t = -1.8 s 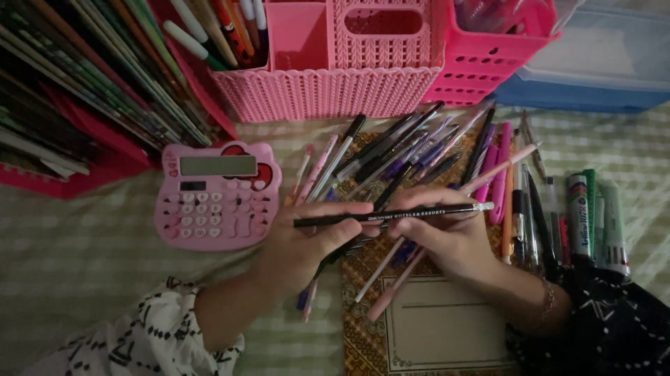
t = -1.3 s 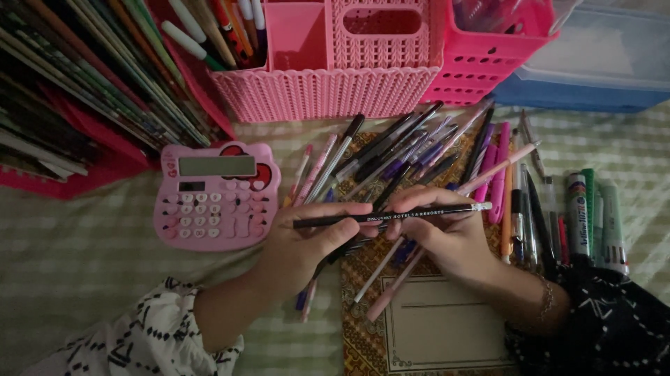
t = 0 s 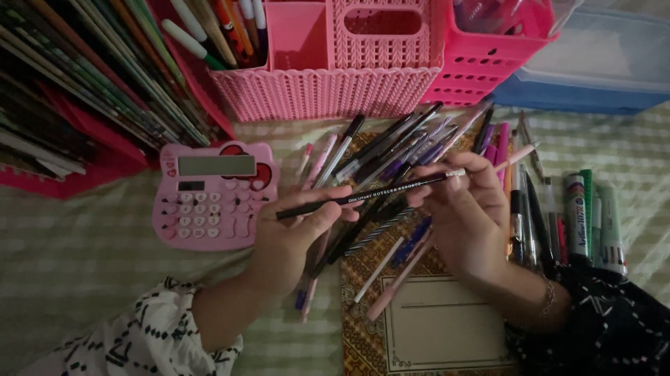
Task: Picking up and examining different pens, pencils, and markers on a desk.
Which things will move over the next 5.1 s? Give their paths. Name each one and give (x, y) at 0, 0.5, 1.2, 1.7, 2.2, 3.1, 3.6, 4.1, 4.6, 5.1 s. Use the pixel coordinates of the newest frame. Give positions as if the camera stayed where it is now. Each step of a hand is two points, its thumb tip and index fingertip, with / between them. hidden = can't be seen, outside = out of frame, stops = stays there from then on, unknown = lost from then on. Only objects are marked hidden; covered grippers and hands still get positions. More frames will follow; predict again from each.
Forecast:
black pencil with white lettering: (366, 195) (368, 202) (355, 197) (351, 191) (354, 195) stops
left hand: (331, 209)/(345, 191) (334, 213)/(350, 196) (311, 197)/(341, 191) (302, 191)/(333, 189) (311, 202)/(338, 192) (319, 209)/(346, 194) stops
right hand: (456, 181)/(449, 164) (461, 186)/(457, 175) (451, 193)/(456, 178) (443, 189)/(446, 176) (449, 186)/(448, 175) (449, 181)/(448, 174) (451, 180)/(449, 173) (445, 184)/(444, 174) (445, 183)/(444, 178) (444, 188)/(443, 180)

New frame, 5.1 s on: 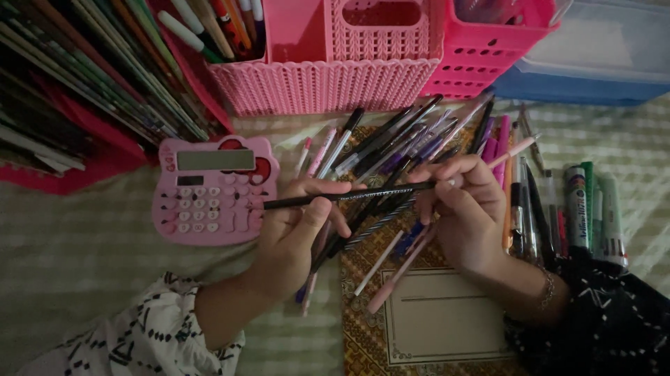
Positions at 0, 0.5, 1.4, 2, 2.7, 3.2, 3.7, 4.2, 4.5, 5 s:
black pencil with white lettering: (354, 194) (357, 197) (365, 195) (364, 210) (379, 185) (388, 176) (382, 176) (381, 173) (381, 175) (385, 177)
left hand: (321, 201)/(342, 193) (324, 203)/(345, 195) (332, 206)/(355, 192) (336, 214)/(361, 206) (343, 202)/(357, 173) (317, 189)/(333, 173) (315, 189)/(332, 177) (310, 184)/(334, 173) (311, 185)/(335, 178) (320, 192)/(337, 182)
right hand: (446, 183)/(445, 174) (447, 183)/(446, 173) (457, 171)/(448, 161) (460, 192)/(444, 183) (451, 173)/(463, 151) (466, 163)/(466, 151) (459, 162)/(455, 152) (462, 161)/(457, 154) (464, 160)/(457, 156) (469, 159)/(460, 155)

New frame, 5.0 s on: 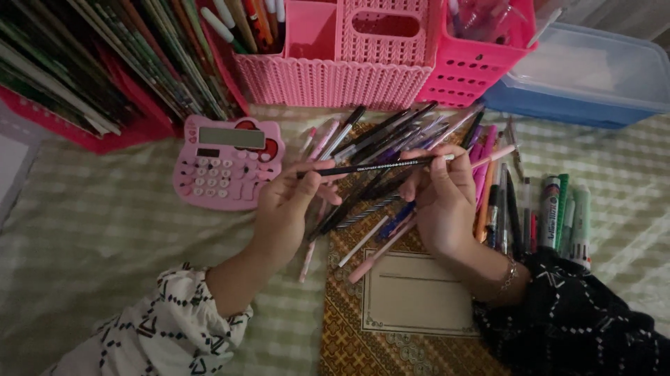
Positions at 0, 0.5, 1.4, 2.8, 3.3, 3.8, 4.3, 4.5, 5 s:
black pencil with white lettering: (372, 167) (367, 165) (359, 164) stops
left hand: (314, 175)/(330, 168) (309, 172)/(326, 166) (301, 172)/(312, 147) (298, 171)/(314, 160) (303, 175)/(316, 156) (302, 173)/(316, 161) (302, 174)/(313, 158) (303, 174)/(315, 164) (306, 175)/(314, 165)
right hand: (445, 157)/(438, 153) (438, 158)/(437, 153) (434, 159)/(429, 154) (425, 160)/(419, 147) (423, 160)/(423, 155) (427, 161)/(422, 154) (423, 164)/(418, 156) (424, 163)/(418, 157) (426, 164)/(424, 152)

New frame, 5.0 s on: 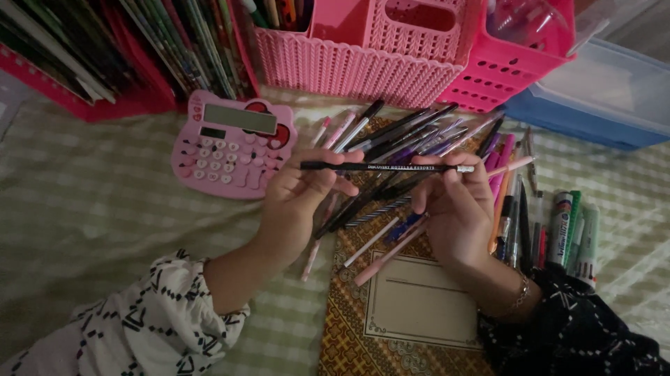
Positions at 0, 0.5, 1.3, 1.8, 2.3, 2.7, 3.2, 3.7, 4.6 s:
black pencil with white lettering: (382, 167) (386, 170) (374, 168) (376, 169) (376, 170) (380, 172) (388, 173) (381, 171) (350, 171)
left hand: (329, 170)/(339, 160) (337, 177)/(349, 167) (322, 165)/(331, 160) (325, 169)/(334, 164) (321, 169)/(333, 153) (326, 176)/(346, 167) (336, 183)/(350, 166) (334, 175)/(346, 147) (348, 187)/(369, 177)
right hand: (453, 172)/(453, 160) (453, 169)/(456, 151) (445, 178)/(450, 174) (447, 175)/(446, 164) (449, 173)/(452, 165) (457, 169)/(453, 166) (455, 178)/(471, 173) (450, 176)/(456, 169) (376, 222)/(379, 203)

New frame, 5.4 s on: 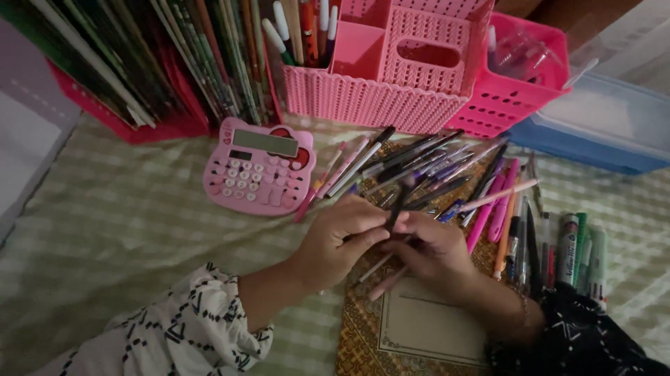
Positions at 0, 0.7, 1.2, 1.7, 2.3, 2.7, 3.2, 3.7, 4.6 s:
black pencil with white lettering: (397, 209) (404, 221) (406, 232) (408, 229) (402, 224) (403, 220) (399, 207) (452, 154) outside
left hand: (385, 234)/(397, 218) (390, 245)/(397, 224) (392, 252)/(390, 234) (387, 243)/(391, 231) (384, 240)/(392, 223) (382, 237)/(394, 220) (380, 231)/(386, 215) (365, 217)/(366, 185) (365, 221)/(375, 220)
right hand: (389, 246)/(385, 232) (392, 243)/(379, 243) (387, 246)/(374, 246) (389, 249)/(372, 250) (386, 254)/(370, 240) (388, 249)/(372, 239) (386, 247)/(379, 236) (410, 226)/(420, 203) outside

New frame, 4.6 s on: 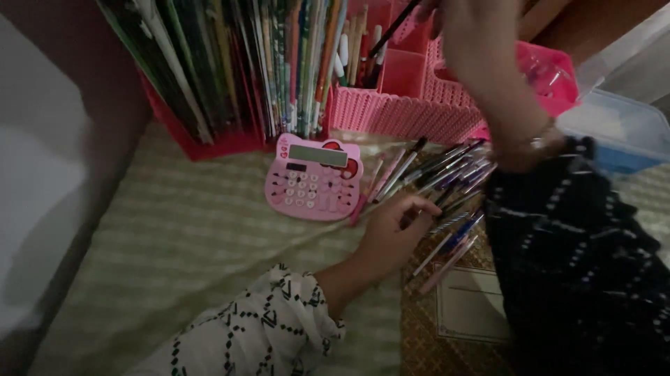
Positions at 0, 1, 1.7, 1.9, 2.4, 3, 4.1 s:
short silver pencil: (546, 184) (546, 184) (546, 184) (546, 184) (546, 184) (546, 184) (605, 149)
left hand: (429, 214)/(436, 213) (428, 215)/(436, 214) (427, 216)/(433, 213) (429, 218)/(433, 211) (452, 235)/(459, 210) (404, 198)/(422, 199) (411, 204)/(420, 214)
right hand: outside/(444, 2) (368, 39)/(377, 35) (476, 106)/(493, 77) (563, 172)/(576, 144) (602, 235)/(608, 226) (667, 213)/outside (623, 179)/(615, 178)

